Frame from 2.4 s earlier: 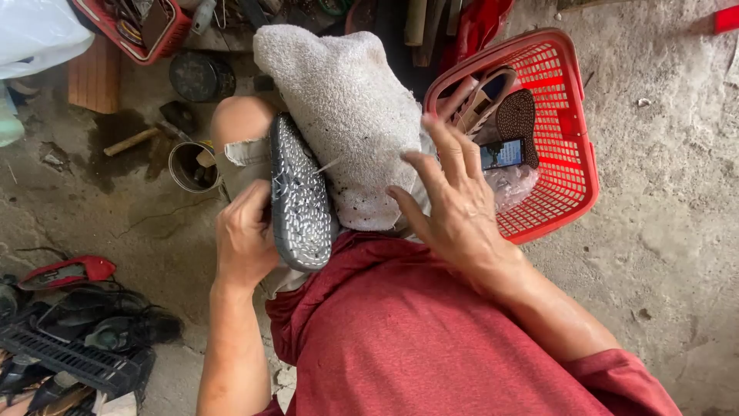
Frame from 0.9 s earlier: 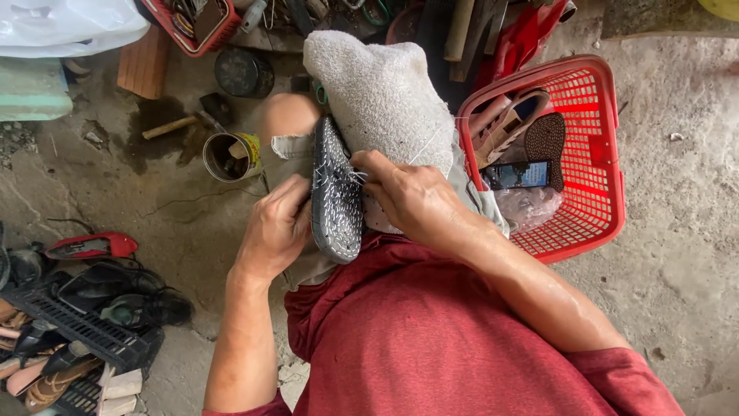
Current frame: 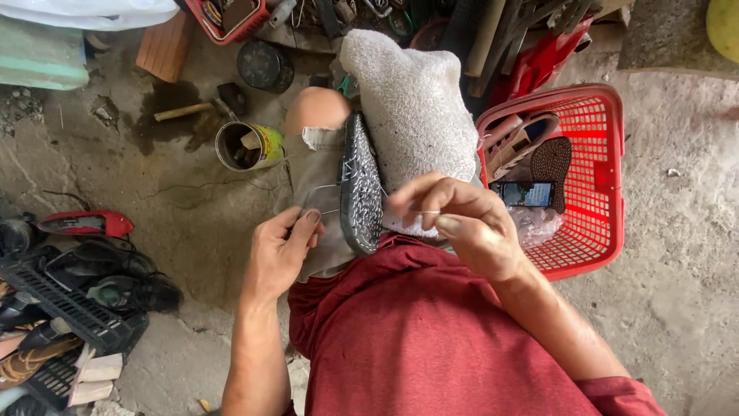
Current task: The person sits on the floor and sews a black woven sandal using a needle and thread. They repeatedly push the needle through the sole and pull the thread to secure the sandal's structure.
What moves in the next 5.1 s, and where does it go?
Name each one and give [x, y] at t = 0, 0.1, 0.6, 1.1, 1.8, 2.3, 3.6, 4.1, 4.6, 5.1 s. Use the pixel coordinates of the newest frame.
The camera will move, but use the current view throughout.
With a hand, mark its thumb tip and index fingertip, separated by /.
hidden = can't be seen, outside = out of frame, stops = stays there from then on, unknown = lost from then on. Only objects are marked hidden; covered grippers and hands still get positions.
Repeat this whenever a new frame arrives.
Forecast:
black woven sandal: [363, 185] [363, 185] [354, 184] [357, 190] [417, 167] [416, 166] [371, 190] [405, 176] [412, 174] [427, 166]
wooden-handled sewing awl: hidden [313, 214] [303, 217] [323, 241] [370, 197] [345, 207] [338, 226] [384, 226] [398, 220] [401, 195]
white thread: [387, 196] [386, 198] [436, 197] [438, 194] [386, 178] [384, 180] [393, 182] [329, 213] [331, 210] [309, 214]
left hand: [313, 210]/[321, 240] [313, 207]/[324, 233] [325, 200]/[324, 218] [341, 227]/[333, 250] [386, 192]/[377, 190] [374, 202]/[373, 203] [361, 214]/[369, 232] [397, 207]/[409, 195] [404, 204]/[416, 194] [397, 208]/[410, 190]
right hand: [437, 225]/[422, 229] [412, 239]/[398, 226] [340, 264]/[370, 177] [379, 235]/[378, 197] [425, 179]/[423, 178] [425, 186]/[424, 176] [410, 192]/[412, 210] [452, 230]/[426, 167] [472, 227]/[447, 219] [454, 188]/[458, 229]

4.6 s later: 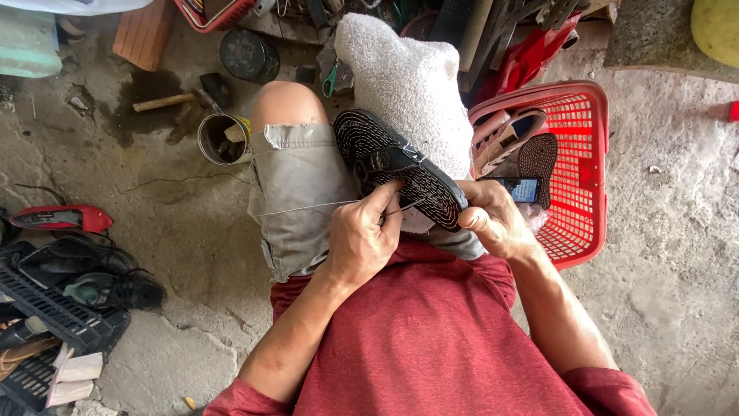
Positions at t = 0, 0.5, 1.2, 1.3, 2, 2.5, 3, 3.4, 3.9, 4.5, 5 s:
black woven sandal: [400, 170] [413, 161] [413, 157] [412, 156] [402, 167] [381, 182] [356, 188] [348, 192] [344, 192] [345, 193] [355, 192]
wooden-handled sewing awl: [385, 216] [388, 191] [404, 175] [404, 174] [393, 177] hidden hidden hidden hidden hidden hidden
white thread: [318, 206] [295, 209] [295, 209] [295, 209] [295, 209] [332, 210] [368, 212] [377, 201] [354, 203] [362, 196] [358, 180]
left hand: [391, 200]/[403, 189] [384, 204]/[397, 185] [388, 204]/[408, 177] [387, 201]/[407, 174] [366, 205]/[398, 179] [354, 200]/[380, 188] [316, 197]/[330, 205] [314, 200]/[322, 217] [313, 205]/[320, 218] [314, 205]/[324, 216] [324, 205]/[331, 215]
right hand: [459, 223]/[434, 215] [441, 184]/[445, 226] [450, 168]/[439, 208] [449, 168]/[438, 211] [426, 196]/[438, 187] [394, 237]/[402, 181] [373, 257]/[382, 200] [404, 235]/[418, 247] [386, 228]/[376, 215] [386, 207]/[385, 207] [389, 186]/[371, 179]

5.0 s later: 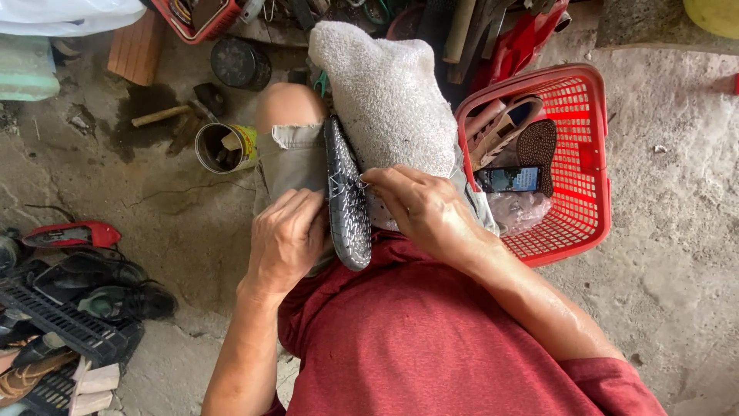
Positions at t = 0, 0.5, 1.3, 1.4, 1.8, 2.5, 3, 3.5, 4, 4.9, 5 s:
black woven sandal: [348, 193] [339, 196] [345, 196] [345, 196] [366, 178] [360, 187] [356, 186] [361, 184] [380, 171] [390, 164] [390, 163]
wooden-handled sewing awl: hidden hidden [288, 241] [284, 241] [316, 221] [309, 242] [300, 218] [330, 249] [335, 215] [360, 191] [363, 191]
white thread: [352, 180] [355, 191] [378, 218] [375, 224] [341, 201] [349, 214] [347, 212] [346, 213] [353, 187] [374, 177] [375, 175]
left hand: [318, 207]/[325, 218] [326, 215]/[320, 219] [325, 231]/[313, 238] [319, 223]/[320, 231] [335, 210]/[340, 224] [344, 230]/[350, 236] [339, 210]/[344, 206] [346, 224]/[345, 246] [350, 203]/[340, 217] [361, 182]/[360, 179] [363, 181]/[360, 177]
right hand: [379, 185]/[360, 179] [374, 189]/[356, 162] [410, 251]/[406, 259] [396, 262]/[396, 263] [373, 233]/[369, 177] [365, 239]/[366, 180] [361, 241]/[362, 184] [368, 236]/[368, 193] [397, 206]/[393, 188] [425, 196]/[421, 200] [429, 198]/[422, 200]

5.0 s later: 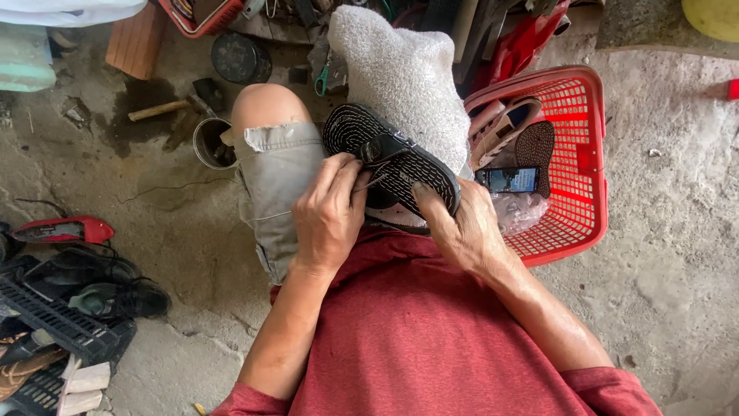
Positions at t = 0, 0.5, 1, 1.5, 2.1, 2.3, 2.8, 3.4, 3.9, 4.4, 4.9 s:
black woven sandal: [391, 159] [390, 161] [392, 159] [396, 161] [394, 160] [391, 164] [390, 165] [394, 162] [396, 160] [412, 154] [408, 159]
wooden-handled sewing awl: [365, 185] [335, 200] [344, 191] [87, 311] [351, 207] [363, 211] [365, 212] [370, 211] [379, 205] [385, 175] [414, 167]
white thread: [378, 170] [374, 176] [379, 184] [243, 218] [314, 193] [306, 189] [314, 180] [302, 184] [300, 190] [307, 175] [307, 175]
left hand: [365, 175]/[363, 171] [363, 186]/[361, 190] [368, 204]/[366, 211] [38, 276]/[63, 303] [379, 191]/[387, 187] [386, 192]/[396, 181] [388, 196]/[394, 177] [385, 192]/[399, 179] [392, 187]/[405, 174] [368, 214]/[381, 175] [398, 199]/[420, 170]
right hand: [431, 192]/[424, 195] [419, 194]/[419, 194] [430, 188]/[438, 196] [433, 185]/[437, 192] [425, 188]/[434, 184] [415, 206]/[436, 181] [573, 143]/[565, 166] [448, 220]/[443, 200] [428, 210]/[444, 179] [456, 163]/[449, 189] [446, 173]/[449, 197]

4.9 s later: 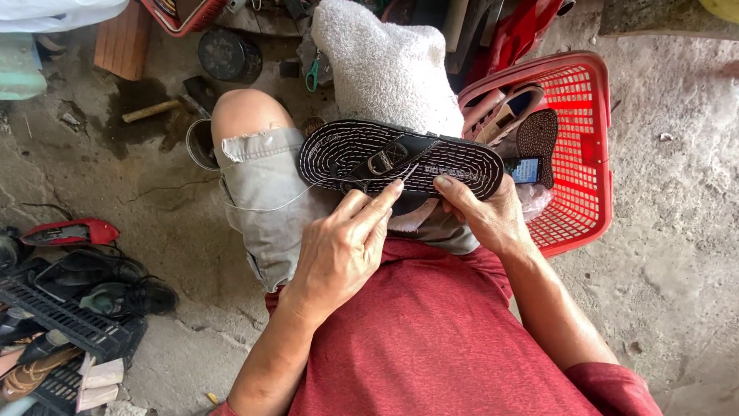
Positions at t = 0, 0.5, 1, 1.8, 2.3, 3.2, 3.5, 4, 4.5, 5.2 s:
black woven sandal: [401, 162] [378, 173] [368, 182] [337, 197] [334, 197] [334, 203] [331, 203] [340, 202] [372, 178] [380, 163]
wooden-handled sewing awl: [402, 179] [370, 190] hidden hidden hidden hidden [263, 242] [296, 237] [308, 237] [344, 208]
white thread: [289, 203] [289, 203] [289, 203] [380, 186] [368, 193] [349, 203] [288, 226] [365, 244] [346, 212] [283, 210]
left hand: [385, 213]/[408, 182] [348, 217]/[373, 192] [347, 210]/[367, 203] [307, 216]/[317, 232] [313, 217]/[306, 209] [317, 224]/[314, 240] [287, 244]/[257, 262] [325, 231]/[307, 197] [341, 223]/[331, 198] [361, 203]/[357, 194]
right hand: [438, 180]/[442, 204] [408, 209]/[413, 187] [383, 227]/[389, 189] [401, 184]/[397, 171] [382, 197]/[375, 184] [359, 214]/[345, 188] [359, 214]/[344, 188] [356, 282]/[371, 277] [390, 221]/[391, 173] [419, 185]/[418, 181]

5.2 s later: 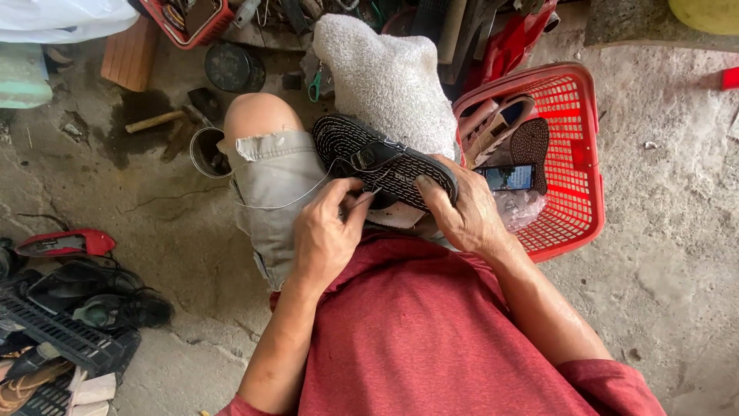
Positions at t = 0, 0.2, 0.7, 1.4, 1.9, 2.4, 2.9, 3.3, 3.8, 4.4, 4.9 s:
black woven sandal: [385, 161] [385, 162] [385, 163] [386, 163] [388, 163] [389, 164] [389, 166] [387, 164] [386, 166] [387, 166] [349, 192]
wooden-handled sewing awl: [350, 203] [354, 200] [365, 217] [345, 221] [355, 212] [371, 224] [379, 203] [364, 213] [354, 203] [231, 258] [135, 302]
white thread: [294, 201] [296, 200] [392, 197] [382, 196] [387, 190] [395, 193] [383, 194] [303, 203] [364, 178] [360, 199] [263, 233]
left hand: [366, 199]/[362, 190] [370, 191]/[370, 189] [390, 227]/[391, 229] [372, 205]/[369, 204] [386, 206]/[385, 200] [407, 222]/[402, 225] [391, 207]/[376, 237] [400, 201]/[373, 137] [357, 186]/[352, 191] [337, 243]/[334, 256] [152, 279]/[153, 289]
right hand: [422, 180]/[420, 178] [424, 180]/[419, 176] [422, 182]/[419, 183] [423, 175]/[420, 177] [425, 176]/[421, 175] [424, 178]/[422, 182] [420, 178]/[423, 193] [421, 177]/[422, 183] [423, 178]/[423, 184] [426, 181]/[422, 181] [442, 221]/[432, 219]

